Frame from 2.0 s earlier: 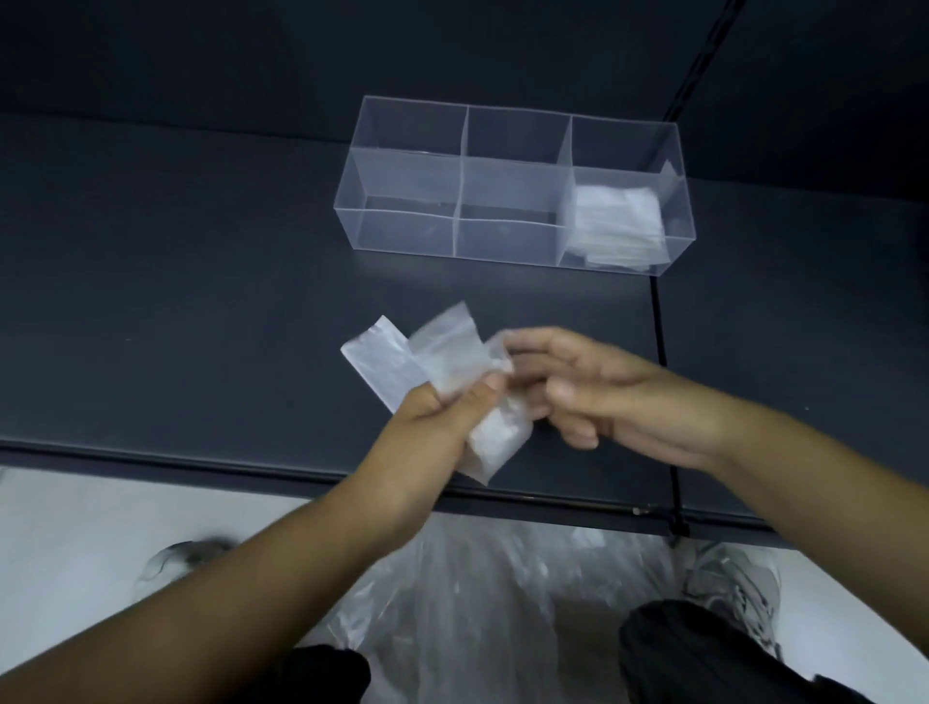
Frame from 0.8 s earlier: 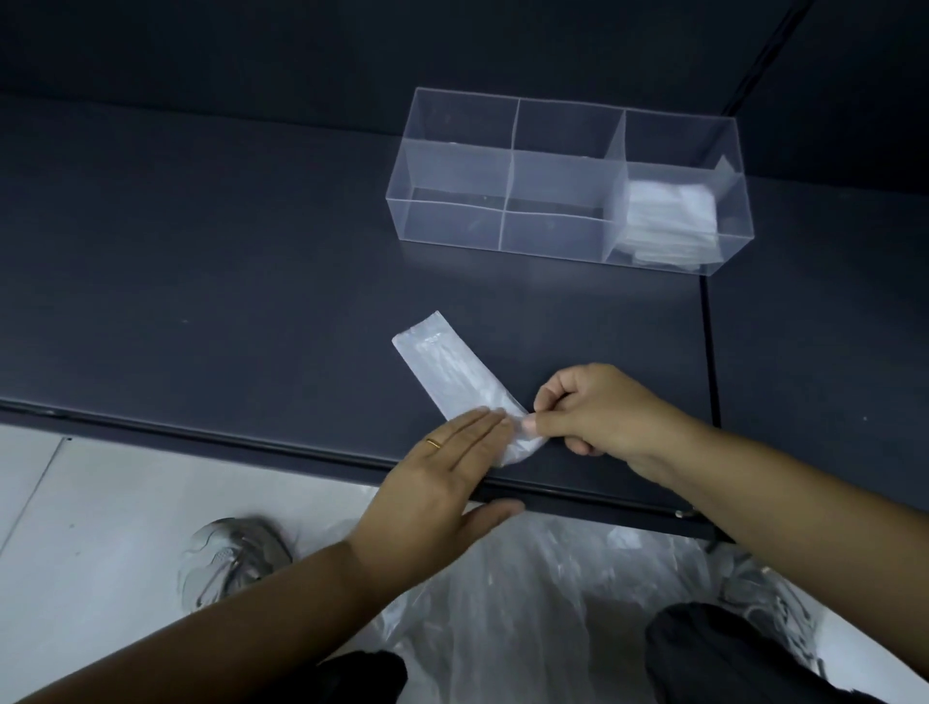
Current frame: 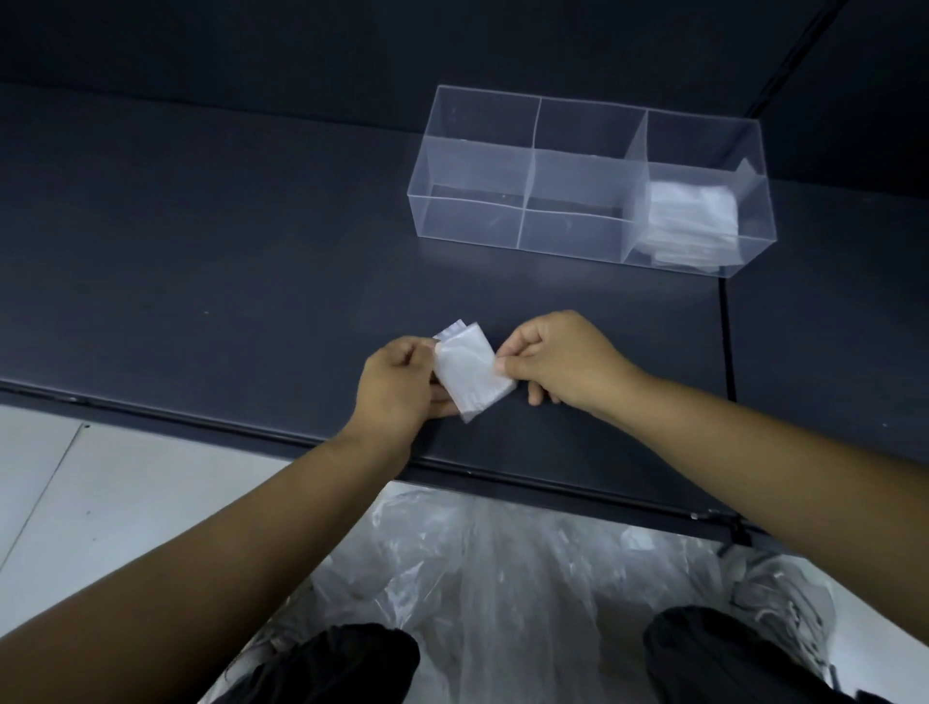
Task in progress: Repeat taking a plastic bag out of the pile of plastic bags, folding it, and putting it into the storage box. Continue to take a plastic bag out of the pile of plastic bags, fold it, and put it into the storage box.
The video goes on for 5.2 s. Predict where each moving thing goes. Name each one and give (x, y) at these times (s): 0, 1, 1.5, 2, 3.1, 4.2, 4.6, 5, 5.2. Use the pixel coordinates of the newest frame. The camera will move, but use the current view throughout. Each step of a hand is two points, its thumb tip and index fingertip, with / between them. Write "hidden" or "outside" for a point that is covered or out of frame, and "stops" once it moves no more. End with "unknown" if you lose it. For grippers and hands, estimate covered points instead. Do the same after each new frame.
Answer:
translucent plastic bag: (472, 372) (466, 368) (541, 396) (704, 196) (690, 203) stops
translucent plastic bag: hidden hidden hidden hidden hidden (559, 321) (578, 325) (545, 325) (536, 315)
left hand: (425, 345)/(445, 352) (481, 397)/(433, 323) (548, 392)/(539, 319) (597, 236)/(590, 180) (535, 358)/(523, 296) (420, 291)/(509, 344) (534, 312)/(529, 332) (490, 313)/(489, 342) (397, 301)/(405, 302)
right hand: (497, 366)/(500, 372) (491, 351)/(501, 364) (556, 386)/(559, 354) (718, 181)/(732, 193) (654, 285)/(646, 270) (612, 320)/(628, 352) (684, 242)/(665, 280) (634, 262)/(633, 273) (715, 229)/(705, 237)

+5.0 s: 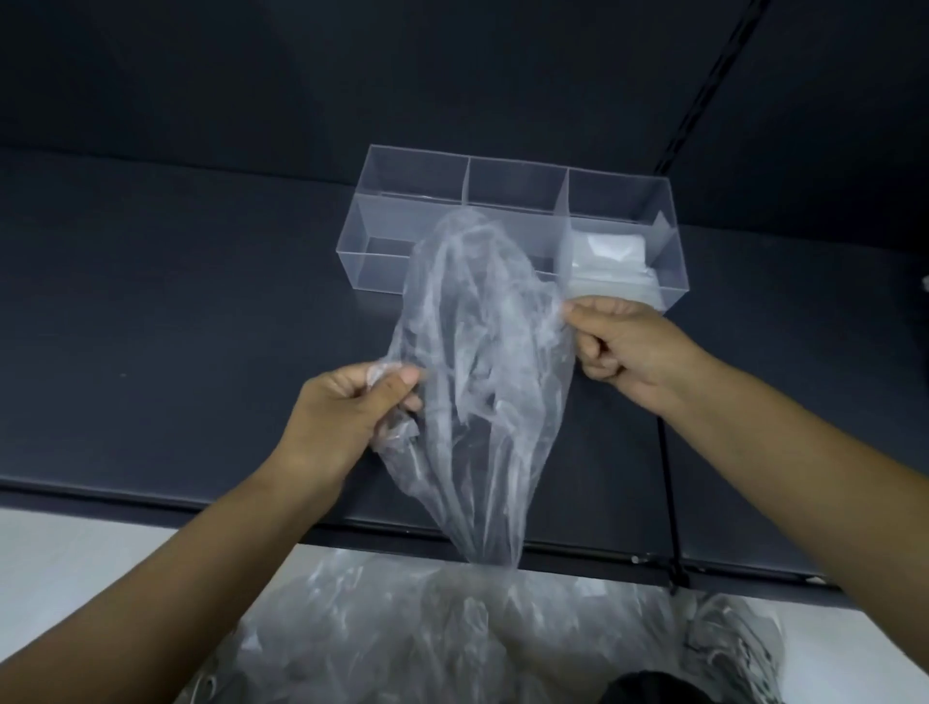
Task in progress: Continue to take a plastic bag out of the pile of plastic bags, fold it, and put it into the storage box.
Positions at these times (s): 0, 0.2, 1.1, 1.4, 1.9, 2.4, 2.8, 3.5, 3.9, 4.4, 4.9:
translucent plastic bag: (476, 375) (466, 365) (463, 432) (471, 439) (426, 469) (424, 476) (436, 473) (428, 458) (434, 454) (429, 434) (417, 450)
left hand: (418, 366)/(421, 394) (325, 357)/(332, 358) (366, 342)/(382, 359) (347, 373)/(359, 382) (420, 320)/(433, 345) (397, 341)/(416, 361) (323, 342)/(334, 364) (319, 341)/(332, 360) (317, 343)/(327, 361) (321, 331)/(327, 345) (297, 484)/(311, 499)
right hand: (560, 308)/(558, 319) (629, 277)/(621, 285) (599, 330)/(608, 326) (588, 294)/(584, 309) (558, 306)/(557, 347) (534, 372)/(465, 401) (656, 319)/(653, 314) (594, 334)/(591, 337) (660, 280)/(655, 278) (667, 315)/(675, 309) (559, 582)/(545, 541)

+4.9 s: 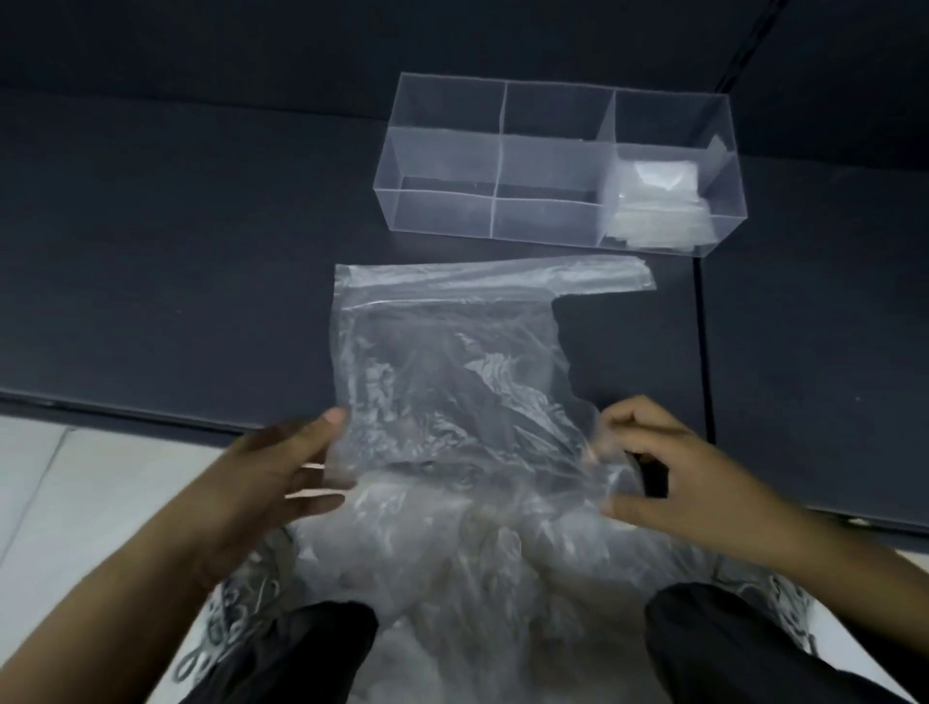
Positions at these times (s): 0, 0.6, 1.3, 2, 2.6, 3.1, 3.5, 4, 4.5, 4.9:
translucent plastic bag: (453, 385) (460, 371) (478, 360) (469, 364) (475, 370) (453, 377) (466, 349) (476, 345) (504, 329) (488, 341)
left hand: (341, 412)/(352, 430) (390, 461)/(396, 470) (371, 421)/(383, 441) (432, 354)/(406, 290) (394, 506)/(421, 459) (345, 448)/(365, 433) (363, 299)/(350, 321) (446, 352)/(439, 314) (457, 383)/(433, 315) (465, 385)/(409, 301)
right hand: (590, 510)/(578, 472) (651, 405)/(652, 404) (703, 398)/(700, 388) (474, 346)/(490, 283) (439, 545)/(428, 435) (595, 450)/(581, 456) (668, 311)/(671, 335) (640, 294)/(654, 315) (432, 362)/(437, 299) (615, 321)/(641, 262)

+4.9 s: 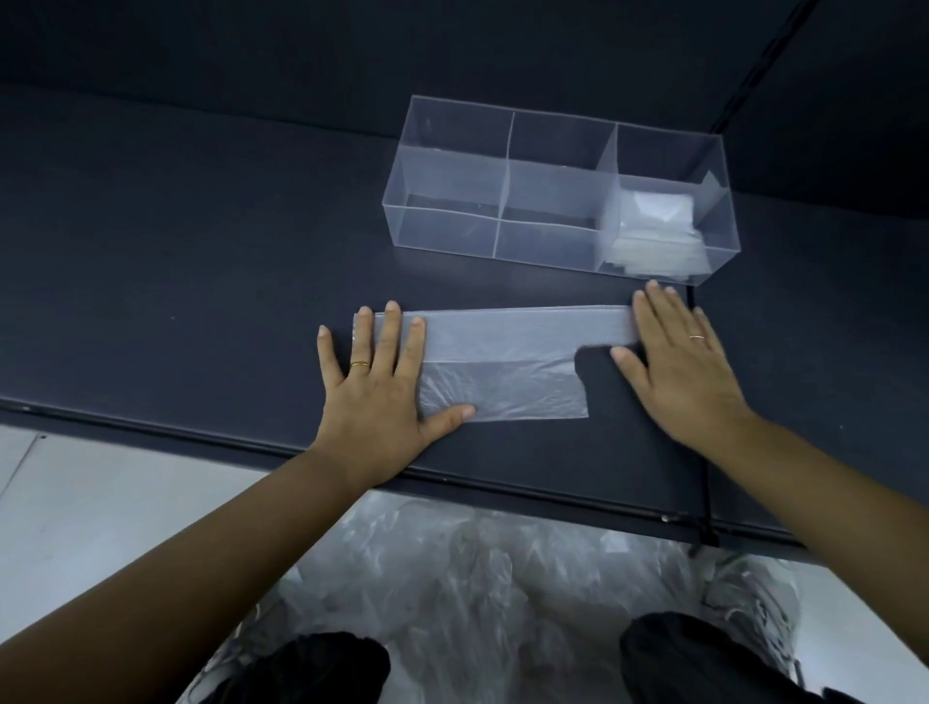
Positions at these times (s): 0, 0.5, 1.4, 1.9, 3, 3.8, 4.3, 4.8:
translucent plastic bag: (493, 359) (490, 356) (481, 346) (492, 340) (527, 353) (502, 359) (494, 392) (494, 376)
left hand: (471, 401)/(415, 315) (493, 434)/(480, 363) (359, 343)/(363, 349) (486, 408)/(458, 332) (459, 408)/(465, 333) (533, 361)/(566, 365) (430, 307)/(440, 297) (522, 450)/(519, 394)
right hand: (617, 344)/(643, 288) (577, 394)/(584, 402) (548, 323)/(555, 341) (544, 310)/(554, 321) (654, 353)/(660, 354) (547, 437)/(533, 388) (543, 419)/(552, 409) (551, 388)/(555, 399)

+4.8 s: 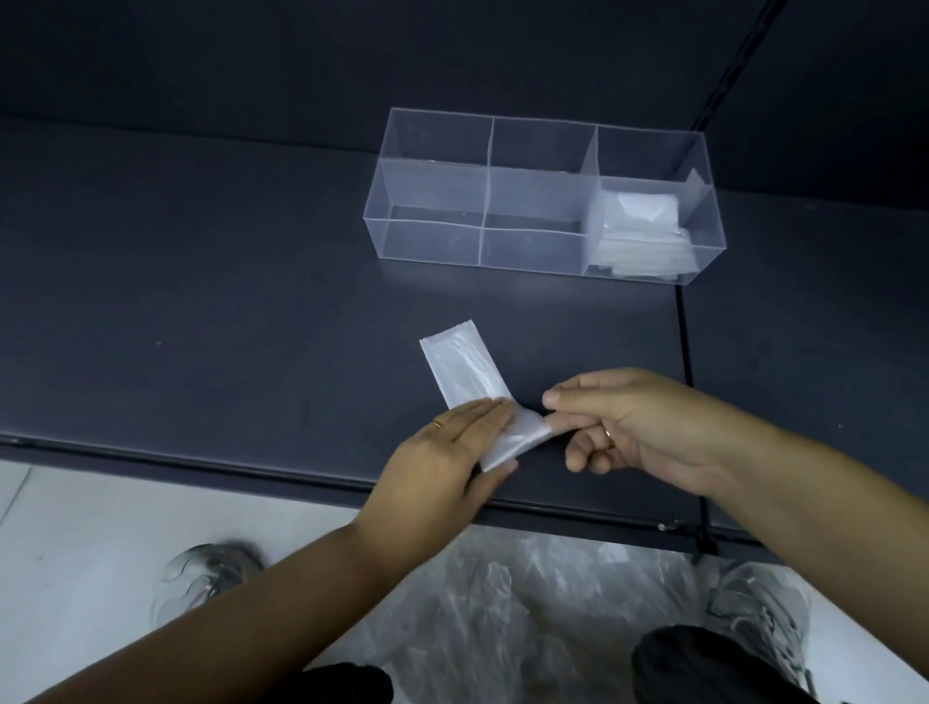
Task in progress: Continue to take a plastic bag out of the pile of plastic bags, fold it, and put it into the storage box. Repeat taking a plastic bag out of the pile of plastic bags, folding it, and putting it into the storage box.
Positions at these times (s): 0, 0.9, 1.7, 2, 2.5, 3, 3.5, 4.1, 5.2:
translucent plastic bag: (479, 389) (470, 371) (495, 373) (568, 297) (641, 221) (634, 215) (640, 211) stops
left hand: (512, 463)/(507, 405) (444, 355)/(448, 321) (497, 376)/(455, 285) (545, 303)/(546, 274) (531, 383)/(517, 323) (514, 419)/(503, 347) (445, 452)/(428, 388) (441, 449)/(430, 388) (486, 467)/(478, 404)
right hand: (536, 399)/(541, 409) (494, 375)/(501, 367) (518, 367)/(534, 354) (597, 294)/(611, 297) (662, 216)/(682, 212) (598, 239)/(595, 239) (500, 556)/(503, 548) (494, 618)/(504, 616) (563, 448)/(564, 404)

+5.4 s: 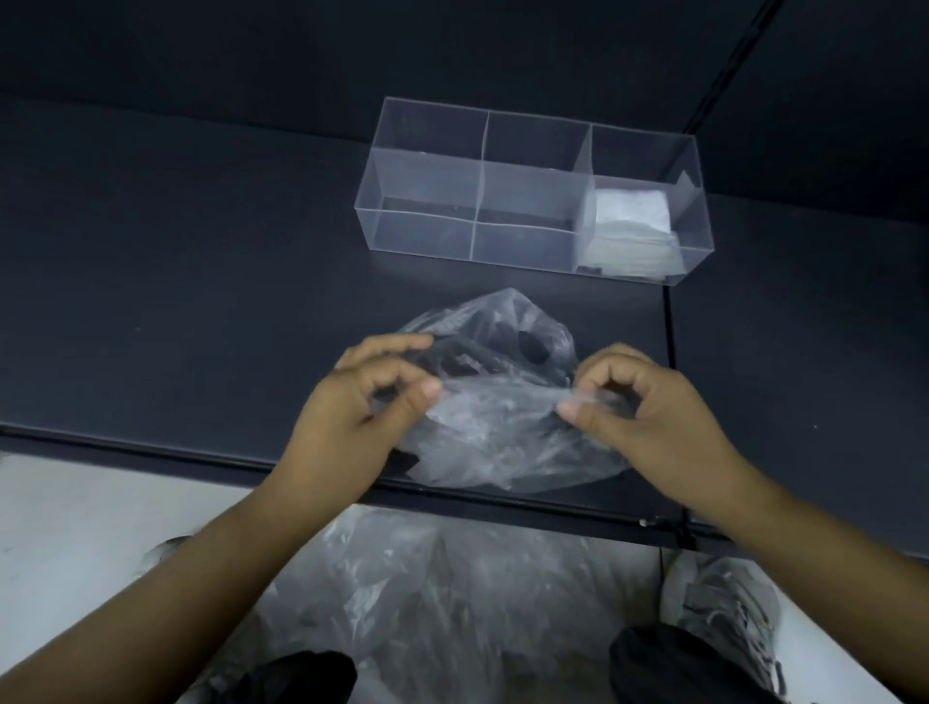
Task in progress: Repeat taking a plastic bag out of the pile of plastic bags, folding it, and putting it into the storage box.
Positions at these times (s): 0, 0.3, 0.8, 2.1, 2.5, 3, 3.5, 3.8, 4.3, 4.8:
translucent plastic bag: (496, 399) (499, 392) (494, 417) (497, 401) (448, 399) (430, 410) (424, 407) (439, 390) (439, 388) (453, 368)
left hand: (439, 383)/(447, 404) (338, 283)/(364, 331) (345, 326)/(362, 362) (410, 293)/(392, 282) (373, 288)/(374, 320) (361, 283)/(364, 322) (317, 286)/(325, 315) (325, 283)/(326, 330) (326, 395)/(359, 431) (346, 406)/(350, 428)
right hand: (555, 408)/(579, 414) (627, 352)/(628, 356) (580, 353)/(585, 360) (542, 282)/(528, 313) (591, 295)/(600, 319) (552, 391)/(553, 373) (630, 347)/(639, 379) (650, 301)/(652, 293) (617, 467)/(616, 414) (681, 405)/(680, 417)

